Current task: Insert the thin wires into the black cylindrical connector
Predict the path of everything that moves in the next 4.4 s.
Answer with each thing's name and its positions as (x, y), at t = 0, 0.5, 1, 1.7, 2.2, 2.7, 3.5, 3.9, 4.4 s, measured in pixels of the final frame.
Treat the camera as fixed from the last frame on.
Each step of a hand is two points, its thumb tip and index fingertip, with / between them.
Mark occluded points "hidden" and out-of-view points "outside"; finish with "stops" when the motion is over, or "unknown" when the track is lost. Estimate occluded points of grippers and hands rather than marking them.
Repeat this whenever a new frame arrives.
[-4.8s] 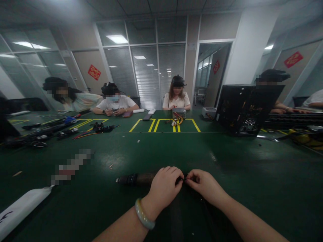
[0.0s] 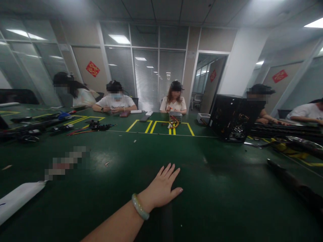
black cylindrical connector with cable: hidden (175, 179) (151, 181) (149, 177) stops
left hand: (182, 190)/(181, 169) (188, 208)/(190, 172) (180, 189)/(183, 172) (176, 186)/(180, 178) (178, 183)/(179, 178) stops

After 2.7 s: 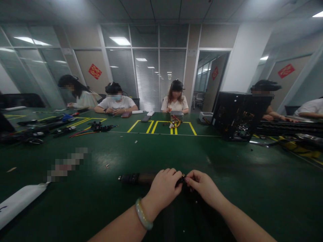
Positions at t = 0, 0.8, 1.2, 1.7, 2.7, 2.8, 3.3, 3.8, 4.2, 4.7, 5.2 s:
right hand: (186, 179)/(186, 182) (190, 184)/(188, 185) (190, 181)/(186, 183) (188, 184)/(181, 184) (188, 184)/(182, 185) (188, 184)/(182, 186) (187, 186)/(179, 186) (188, 184)/(181, 185) (188, 181)/(185, 181) (186, 188)/(184, 185) (185, 186)/(183, 187)

